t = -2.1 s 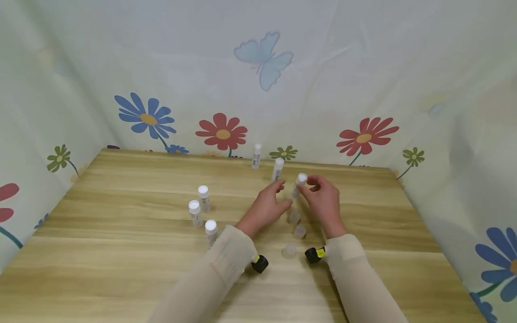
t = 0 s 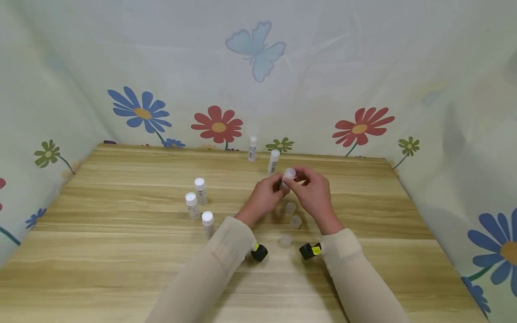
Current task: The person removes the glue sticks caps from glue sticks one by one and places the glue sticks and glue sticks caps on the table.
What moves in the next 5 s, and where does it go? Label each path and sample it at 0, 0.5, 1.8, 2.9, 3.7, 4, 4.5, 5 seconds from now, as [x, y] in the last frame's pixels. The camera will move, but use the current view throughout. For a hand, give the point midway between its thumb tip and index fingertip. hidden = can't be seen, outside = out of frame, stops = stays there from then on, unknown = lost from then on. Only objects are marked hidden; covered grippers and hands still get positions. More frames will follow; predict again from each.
white glue stick: [286, 182] [277, 193] [237, 191] [218, 202] stops
translucent glue stick cap: [289, 174] [290, 175] [278, 195] [272, 214] stops
left hand: [293, 182] [286, 190] [249, 189] [228, 199] stops
right hand: [290, 173] [290, 175] [279, 194] [273, 213] stops

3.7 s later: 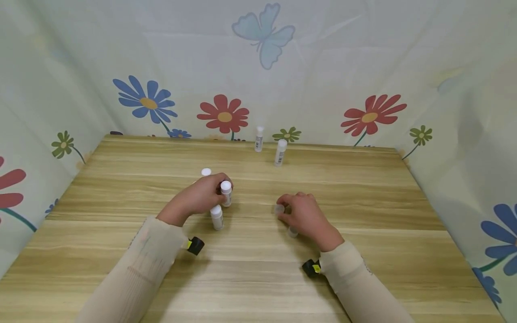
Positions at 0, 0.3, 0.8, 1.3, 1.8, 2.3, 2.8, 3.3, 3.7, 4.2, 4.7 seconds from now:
left hand: [234, 192] [233, 192] [232, 192] [233, 190] [239, 180] [263, 169] [279, 159] [286, 153] [287, 152] stops
right hand: [280, 210] [281, 210] [281, 209] [281, 208] [281, 202] [287, 181] [290, 166] [292, 156] [290, 150] [287, 146] [284, 145]

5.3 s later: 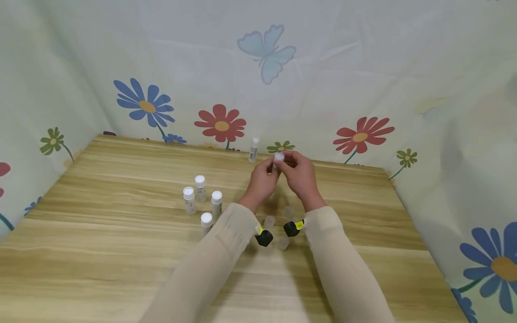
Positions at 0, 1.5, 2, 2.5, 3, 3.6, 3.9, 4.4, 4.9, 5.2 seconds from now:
white glue stick: [276, 162] [252, 193] [239, 213] [238, 222] [239, 227] [238, 235] [235, 238] [211, 229] [183, 218] [181, 215]
translucent glue stick cap: [279, 157] [256, 183] [242, 203] [242, 212] [242, 217] [243, 221] [249, 217] [267, 219] [286, 224] [293, 227]
left hand: [285, 161] [263, 188] [250, 210] [251, 220] [250, 224] [250, 230] [246, 232] [223, 225] [196, 216] [193, 212]
right hand: [281, 157] [259, 184] [246, 204] [245, 214] [247, 218] [247, 222] [252, 216] [271, 216] [289, 223] [297, 225]

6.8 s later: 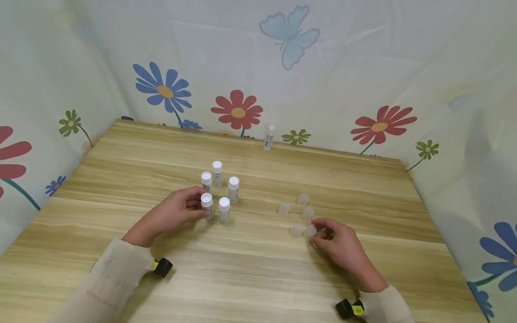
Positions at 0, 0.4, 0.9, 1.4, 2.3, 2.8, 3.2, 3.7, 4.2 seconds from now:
left hand: [216, 205] [217, 200] [227, 184] [260, 162] [270, 138] [266, 137] stops
right hand: [313, 228] [309, 220] [291, 198] [277, 177] [278, 142] [278, 133] [275, 130] [274, 131] [273, 125]

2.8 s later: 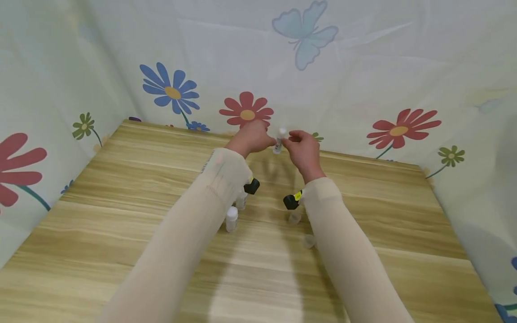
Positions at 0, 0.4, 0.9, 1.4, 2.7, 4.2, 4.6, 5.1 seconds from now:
white glue stick: [279, 142] [279, 141] [279, 142] [278, 139] [281, 149] [269, 210] [263, 225] [243, 234]
translucent glue stick cap: [283, 133] [282, 132] [282, 132] [282, 127] [286, 136] [273, 200] [270, 212] [292, 218]
left hand: [276, 141] [278, 138] [275, 138] [278, 137] [289, 148] [277, 206] [272, 224] [249, 233]
right hand: [288, 136] [286, 133] [284, 133] [284, 128] [288, 136] [277, 199] [275, 211] [296, 218]

